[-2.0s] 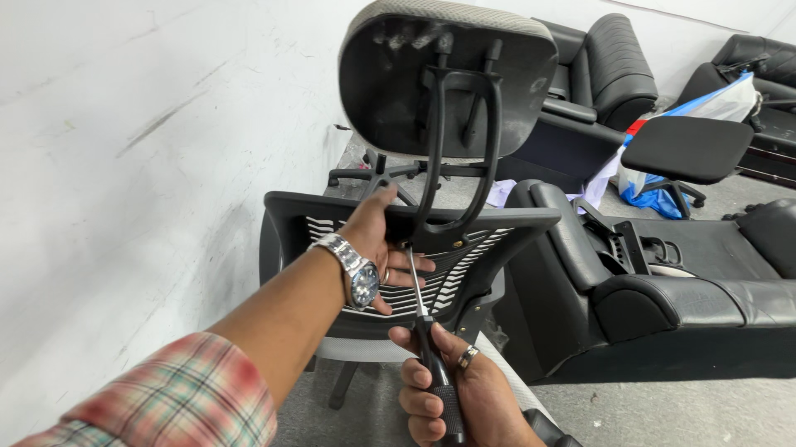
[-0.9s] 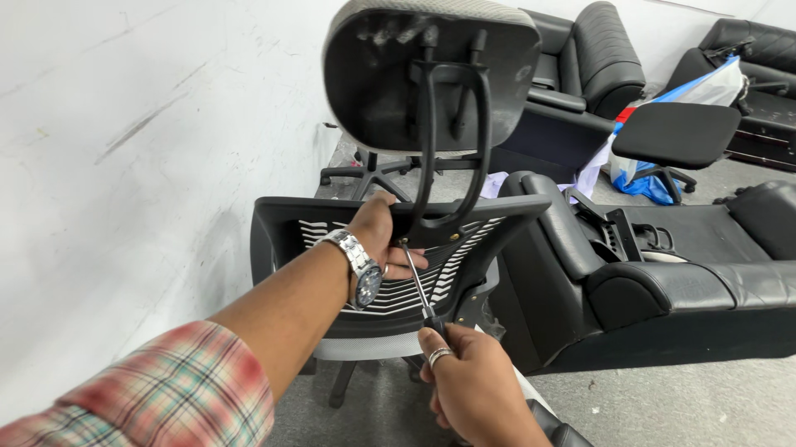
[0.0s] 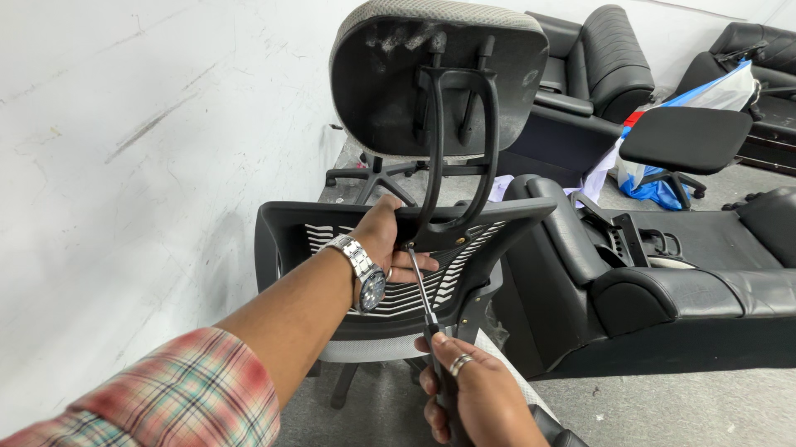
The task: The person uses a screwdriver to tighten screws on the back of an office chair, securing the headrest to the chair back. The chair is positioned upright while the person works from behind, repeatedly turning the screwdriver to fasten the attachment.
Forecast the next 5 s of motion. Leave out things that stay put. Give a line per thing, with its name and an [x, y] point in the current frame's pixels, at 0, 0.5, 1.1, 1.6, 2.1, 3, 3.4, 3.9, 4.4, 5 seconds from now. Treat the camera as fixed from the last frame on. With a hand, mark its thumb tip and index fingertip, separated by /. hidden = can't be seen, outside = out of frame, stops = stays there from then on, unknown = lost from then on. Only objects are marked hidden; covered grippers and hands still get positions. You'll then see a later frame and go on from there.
black-handled screwdriver: [434, 333] [451, 332] [437, 333] [437, 330] [430, 330] [425, 331] [434, 327] [439, 319] [448, 309] [437, 322]
left hand: [397, 200]/[423, 226] [396, 201]/[423, 227] [395, 200]/[422, 227] [393, 197]/[423, 225] [396, 200]/[423, 228] [406, 241]/[420, 259] [391, 219]/[419, 247] [402, 212]/[424, 233] stops
right hand: [439, 329]/[417, 353] [446, 344]/[446, 358] [449, 339]/[427, 350] [427, 346]/[444, 327] [431, 336]/[424, 358] [441, 325]/[425, 342] [453, 327]/[419, 320] [458, 318]/[422, 319] [449, 319]/[443, 316] [447, 307]/[426, 337]

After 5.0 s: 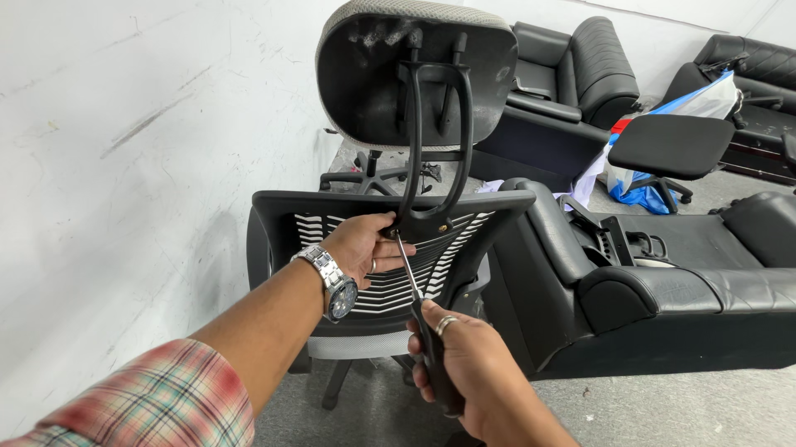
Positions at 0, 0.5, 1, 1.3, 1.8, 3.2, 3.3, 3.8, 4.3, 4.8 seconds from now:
left hand: [391, 213]/[411, 235] [393, 211]/[411, 229] [394, 216]/[413, 234] [398, 216]/[417, 235] [390, 216]/[398, 223] [394, 219]/[417, 231] [394, 219]/[417, 231] [395, 219]/[415, 233] [394, 219]/[416, 232] [393, 219]/[407, 229]
right hand: [433, 303]/[412, 333] [418, 313]/[441, 332] [431, 311]/[413, 335] [435, 312]/[415, 329] [422, 311]/[413, 333] [447, 313]/[415, 335] [450, 314]/[416, 337] [444, 317]/[412, 339] [439, 314]/[411, 338] [441, 313]/[421, 340]

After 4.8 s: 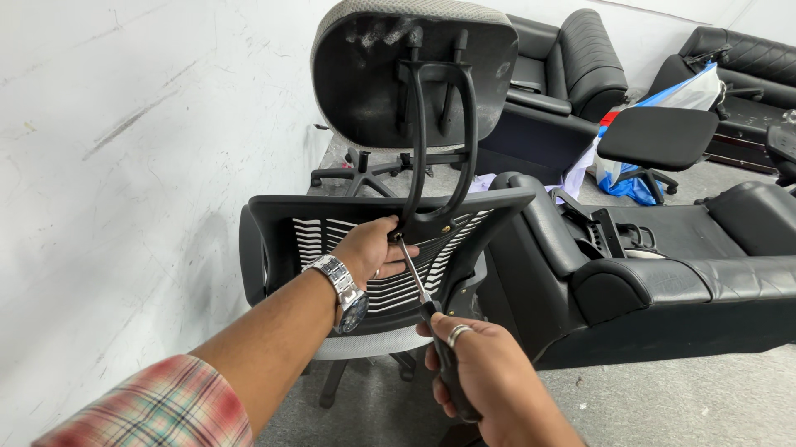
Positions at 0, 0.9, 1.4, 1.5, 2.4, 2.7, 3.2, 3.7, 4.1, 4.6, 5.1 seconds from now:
black-handled screwdriver: [432, 315] [432, 316] [438, 310] [439, 308] [432, 305] [431, 307] [432, 314] [432, 315] [452, 310] [442, 315] [452, 311]
right hand: [441, 313]/[421, 341] [448, 315]/[418, 330] [439, 325]/[447, 344] [435, 314]/[450, 306] [430, 314]/[436, 319] [423, 321]/[418, 343] [440, 314]/[417, 332] [446, 317]/[420, 334] [448, 330]/[467, 300] [461, 317]/[442, 346] [454, 330]/[473, 323]

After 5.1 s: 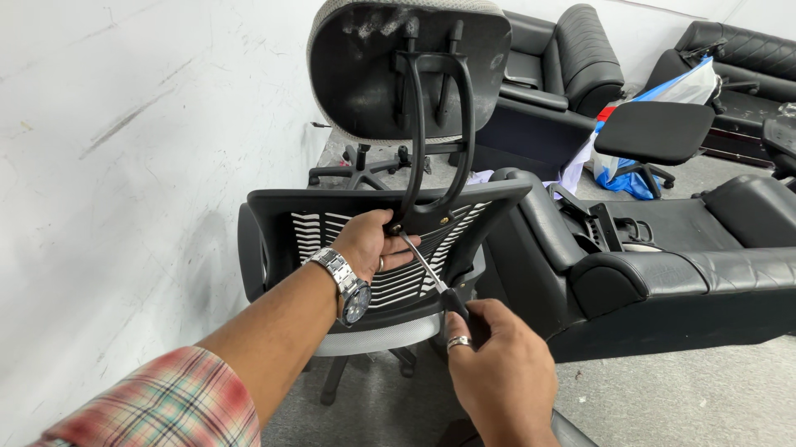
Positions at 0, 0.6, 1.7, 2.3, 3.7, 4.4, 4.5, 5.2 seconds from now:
right hand: [455, 323]/[474, 316] [442, 316]/[433, 328] [455, 319]/[442, 320] [452, 317]/[439, 319] [463, 312]/[449, 325] [440, 326]/[453, 298] [441, 328]/[458, 297] [442, 318]/[436, 321]

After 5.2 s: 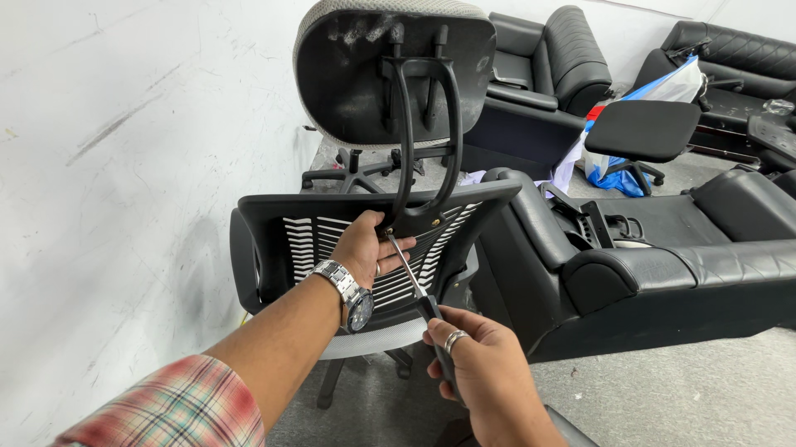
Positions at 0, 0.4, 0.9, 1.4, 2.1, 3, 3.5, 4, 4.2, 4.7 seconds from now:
right hand: [433, 318]/[428, 322] [445, 320]/[434, 341] [446, 319]/[430, 341] [443, 321]/[428, 342] [447, 316]/[427, 340] [438, 319]/[424, 338] [431, 323]/[442, 303] [435, 321]/[425, 344] [439, 317]/[430, 341] [425, 312]/[425, 335]

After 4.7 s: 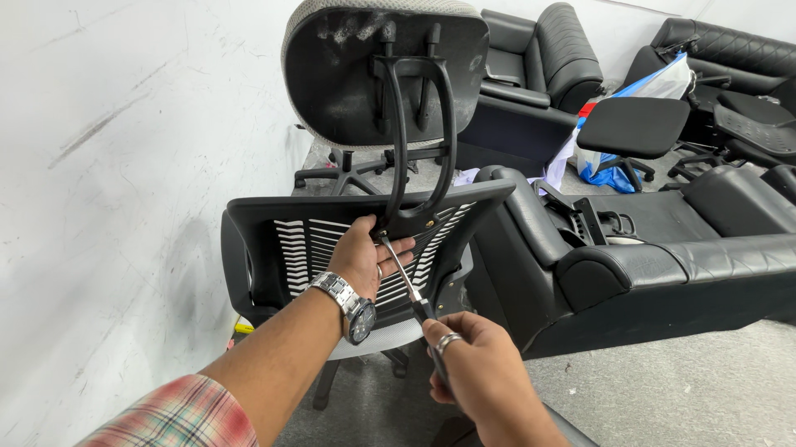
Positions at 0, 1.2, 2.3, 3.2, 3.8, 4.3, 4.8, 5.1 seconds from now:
right hand: [422, 315]/[423, 338] [440, 350]/[453, 316] [432, 330]/[451, 300] [439, 331]/[454, 300] [434, 330]/[434, 324] [446, 329]/[440, 321] [440, 349]/[456, 329] [426, 338]/[426, 352]

